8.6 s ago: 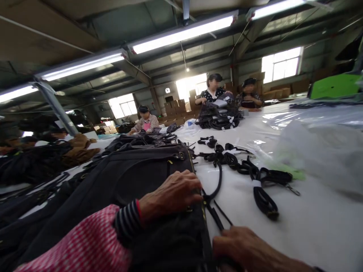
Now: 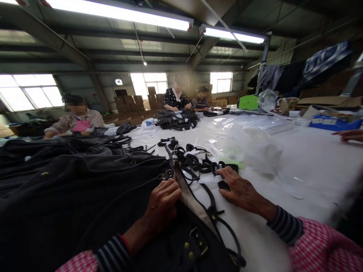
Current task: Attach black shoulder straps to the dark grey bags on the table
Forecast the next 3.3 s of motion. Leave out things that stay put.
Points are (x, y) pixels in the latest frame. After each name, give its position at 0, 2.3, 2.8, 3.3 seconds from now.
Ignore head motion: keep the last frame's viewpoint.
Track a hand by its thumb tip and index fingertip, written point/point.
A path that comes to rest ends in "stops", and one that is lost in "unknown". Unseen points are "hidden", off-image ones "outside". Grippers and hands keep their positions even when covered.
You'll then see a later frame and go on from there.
dark grey canvas bag: (116, 219) (116, 198) (119, 194) hidden
bundled black shoulder strap with white band: (223, 181) (229, 209) stops
left hand: (172, 196)/(178, 205) (171, 217)/(175, 224) (169, 218)/(175, 217) unknown
right hand: (223, 189)/(217, 175) (218, 184)/(216, 180) (240, 166)/(237, 165) (239, 160)/(237, 163)

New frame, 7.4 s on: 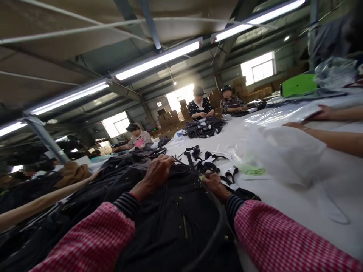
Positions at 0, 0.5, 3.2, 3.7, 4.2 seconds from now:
dark grey canvas bag: (167, 219) (161, 239) (133, 218) (135, 196) (132, 198)
small light green tag: hidden (204, 179) (195, 177) hidden hidden
left hand: (172, 166)/(175, 168) (192, 213)/(198, 214) (175, 216)/(176, 223) (169, 209)/(175, 215) (169, 210)/(175, 218)

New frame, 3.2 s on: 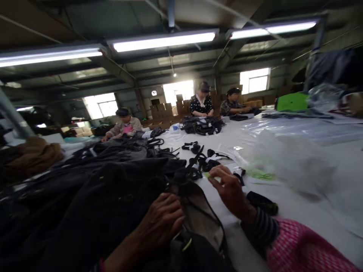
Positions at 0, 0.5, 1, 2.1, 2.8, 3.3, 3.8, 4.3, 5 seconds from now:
dark grey canvas bag: (128, 219) (128, 189) (127, 192) (126, 223) (125, 217) (123, 222) (132, 221) (140, 235) (131, 214)
small light green tag: (206, 175) hidden hidden hidden hidden hidden hidden (201, 205) hidden
left hand: (182, 219)/(182, 226) (174, 210)/(179, 217) (176, 211)/(182, 221) (179, 209)/(178, 220) (177, 209)/(179, 220) (181, 211)/(180, 222) (191, 223)/(184, 227) (193, 231)/(191, 228) (183, 216)/(184, 224)
right hand: (209, 180)/(210, 185) (181, 207)/(182, 209) (182, 204)/(184, 208) (190, 191)/(189, 194) (179, 197)/(180, 195) (197, 219)/(196, 217) (205, 235)/(206, 243) (204, 214)/(196, 212) (180, 201)/(182, 205)

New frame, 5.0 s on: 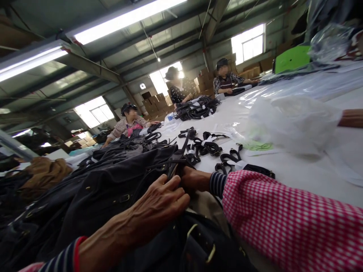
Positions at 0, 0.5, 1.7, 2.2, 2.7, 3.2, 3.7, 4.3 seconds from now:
dark grey canvas bag: (128, 212) (128, 216) (118, 235) (133, 220) (147, 196) (149, 183) (149, 189) (152, 189)
left hand: (180, 203)/(180, 210) (182, 210)/(183, 215) (180, 232)/(189, 234) (195, 236)/(190, 226) (197, 199)/(199, 198) unknown
right hand: (179, 188)/(182, 192) (177, 190)/(178, 191) (205, 225)/(207, 230) (196, 182)/(190, 177) (194, 182)/(194, 181) (193, 186)/(189, 182) (193, 185)/(190, 184) (267, 150)/(264, 153)

